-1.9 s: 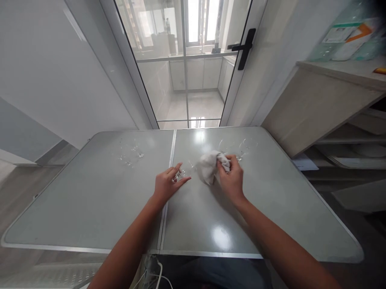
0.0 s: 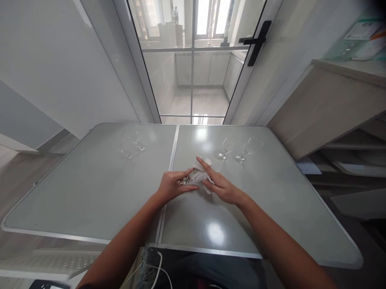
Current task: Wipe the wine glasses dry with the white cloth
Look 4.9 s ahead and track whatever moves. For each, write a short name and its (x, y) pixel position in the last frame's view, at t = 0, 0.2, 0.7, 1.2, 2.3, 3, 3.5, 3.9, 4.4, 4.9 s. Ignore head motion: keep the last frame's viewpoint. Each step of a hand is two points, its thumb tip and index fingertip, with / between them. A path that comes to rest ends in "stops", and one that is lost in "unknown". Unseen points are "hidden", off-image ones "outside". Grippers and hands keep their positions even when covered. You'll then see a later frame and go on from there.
white cloth: (203, 173) (207, 171) (204, 172) (204, 171) (205, 168) (203, 171) (200, 168) (205, 177) (202, 162) (206, 167)
round clear wine glass: (193, 177) (195, 176) (195, 177) (195, 177) (197, 176) (197, 176) (197, 177) (195, 173) (195, 173) (201, 178)
left hand: (197, 189)/(194, 171) (197, 189)/(195, 170) (199, 187)/(196, 170) (200, 188)/(196, 170) (199, 184)/(199, 176) (193, 182)/(195, 182) (193, 183)/(195, 184) (192, 180)/(194, 174) (194, 177)/(191, 187) (195, 181)/(198, 178)
right hand: (204, 180)/(199, 158) (212, 169)/(205, 154) (207, 173)/(200, 163) (205, 177)/(197, 163) (211, 179)/(203, 171) (216, 182)/(201, 175) (215, 184)/(202, 182) (213, 164)/(202, 166) (201, 183)/(190, 172) (214, 162)/(210, 167)

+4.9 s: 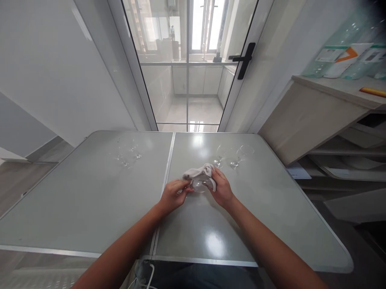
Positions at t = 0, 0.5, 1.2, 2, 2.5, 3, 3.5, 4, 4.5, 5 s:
white cloth: (201, 174) (194, 176) (196, 181) (195, 203) (194, 202) (196, 177) (201, 178) (205, 180) (207, 220) (208, 217)
round clear wine glass: (196, 185) (189, 176) (186, 179) (181, 185) (181, 182) (180, 181) (183, 182) (182, 179) (181, 176) (188, 168)
left hand: (191, 188)/(193, 185) (192, 183)/(195, 182) (191, 184)/(185, 171) (187, 186)/(182, 175) (184, 181)/(181, 172) (186, 186)/(174, 172) (191, 188)/(181, 174) (187, 183)/(176, 169) (188, 180)/(177, 164) (186, 176)/(181, 168)
right hand: (208, 169)/(205, 174) (194, 182)/(197, 181) (195, 191)/(197, 187) (192, 189)/(192, 199) (191, 186)/(192, 195) (201, 172)/(195, 175) (200, 176)/(203, 171) (199, 177)/(204, 185) (198, 203)/(185, 186) (197, 199)/(188, 180)

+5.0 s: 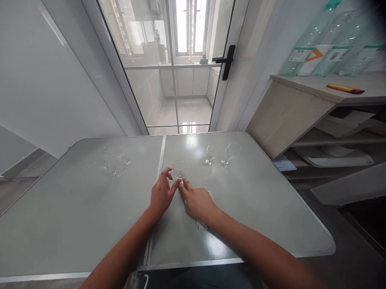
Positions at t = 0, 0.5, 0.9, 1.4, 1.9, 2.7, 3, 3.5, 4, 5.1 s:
white cloth: (203, 218) (204, 201) (207, 198) (202, 195) (178, 190) (194, 179) (186, 182) (186, 189) (188, 187) (184, 196)
round clear wine glass: (179, 170) (197, 155) (194, 157) stops
clear wine glass: (111, 165) (111, 165) (111, 165) (109, 171) (107, 175) (177, 186) (177, 187) (178, 188) (179, 190) (177, 193)
left hand: (177, 179)/(172, 171) (176, 179)/(172, 172) (146, 170)/(145, 168) (122, 171)/(107, 170) (114, 168)/(108, 168) (177, 191)/(173, 179) (178, 195)/(176, 181) (178, 195)/(178, 182) (180, 196)/(178, 197) (180, 204)/(179, 194)
right hand: (190, 201)/(180, 183) (200, 182)/(196, 167) (199, 179)/(192, 168) (202, 176)/(197, 166) (189, 179)/(186, 177) (198, 171)/(195, 176) (188, 198)/(184, 173) (188, 192)/(182, 170) (186, 201)/(177, 181) (183, 196)/(183, 178)

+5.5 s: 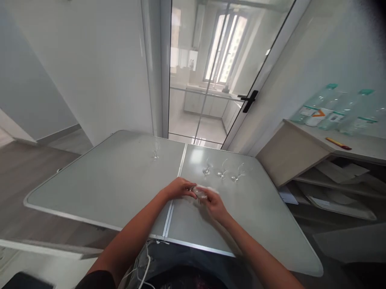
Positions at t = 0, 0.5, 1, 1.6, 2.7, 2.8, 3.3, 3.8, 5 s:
white cloth: (204, 194) (202, 189) (204, 186) (201, 187) (215, 169) (210, 172) (203, 183) (202, 181) (202, 191)
clear wine glass: (197, 192) (194, 191) (198, 186) (197, 186) (203, 176) (204, 177) (207, 194) (200, 175) (195, 180)
left hand: (197, 198)/(196, 190) (198, 187)/(190, 195) (197, 187)/(194, 186) (197, 190)/(195, 184) (201, 181)/(198, 185) (200, 184)/(197, 188) (198, 194)/(197, 195) (200, 180)/(199, 186) (197, 194)/(199, 197)
right hand: (200, 198)/(197, 187) (199, 198)/(196, 184) (201, 193)/(199, 178) (201, 189)/(201, 175) (206, 185)/(206, 188) (204, 188)/(202, 187) (209, 183)/(204, 188) (207, 184)/(208, 171) (204, 188)/(201, 180)

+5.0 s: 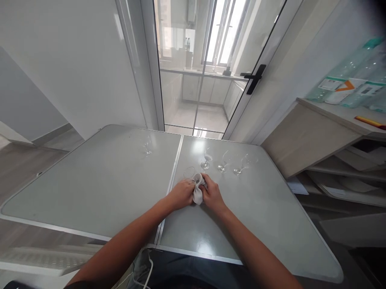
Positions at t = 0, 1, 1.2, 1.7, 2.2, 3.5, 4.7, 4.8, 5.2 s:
white cloth: (198, 189) (199, 195) (195, 190) (198, 188) (204, 188) (225, 215) (204, 204) (201, 203) (200, 191)
clear wine glass: (191, 177) (190, 174) (189, 174) (194, 185) (199, 189) (234, 173) (234, 176) stops
clear wine glass: (147, 146) (147, 146) (147, 146) (147, 146) (147, 146) (147, 146) (146, 144) (146, 143) (175, 163)
left hand: (193, 192)/(195, 196) (194, 179)/(192, 167) (195, 180)/(190, 166) (199, 195)/(193, 172) (201, 198)/(202, 178) (191, 173)/(188, 163) (153, 149)/(139, 143) (153, 146)/(142, 142) (181, 168)/(175, 158)
right hand: (200, 185)/(197, 177) (196, 190)/(194, 190) (196, 184)/(196, 189) (202, 179)/(198, 179) (202, 182)/(201, 183) (222, 197)/(224, 186) (205, 187)/(206, 192) (206, 182)/(207, 191) (214, 175)/(211, 178)

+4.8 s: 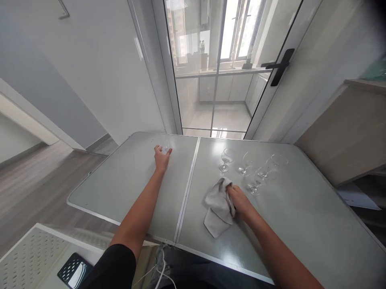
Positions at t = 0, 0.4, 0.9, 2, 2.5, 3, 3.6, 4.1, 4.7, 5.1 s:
white cloth: (219, 207) (218, 194) (220, 189) (219, 191) (220, 188) (224, 186) (222, 187) (224, 188) (219, 183) (216, 187)
clear wine glass: (165, 147) (191, 165) (211, 191) (211, 194) (214, 193) (213, 188) (214, 189) (215, 196) (213, 193) (213, 196)
left hand: (171, 149)/(161, 145) (197, 170)/(191, 160) (211, 196)/(211, 182) (216, 203)/(212, 196) (215, 202)/(213, 187) (217, 198)/(215, 189) (213, 197)/(211, 183) (214, 193)/(211, 204) (208, 196)/(209, 189) (208, 199)/(203, 190)
right hand: (224, 186)/(226, 194) (232, 178)/(230, 181) (223, 188)/(220, 172) (224, 187)/(227, 190) (226, 180)/(224, 187) (228, 183)/(229, 187) (230, 178)/(228, 185) (230, 183)/(233, 187) (228, 193)/(223, 193) (228, 196)/(215, 184)

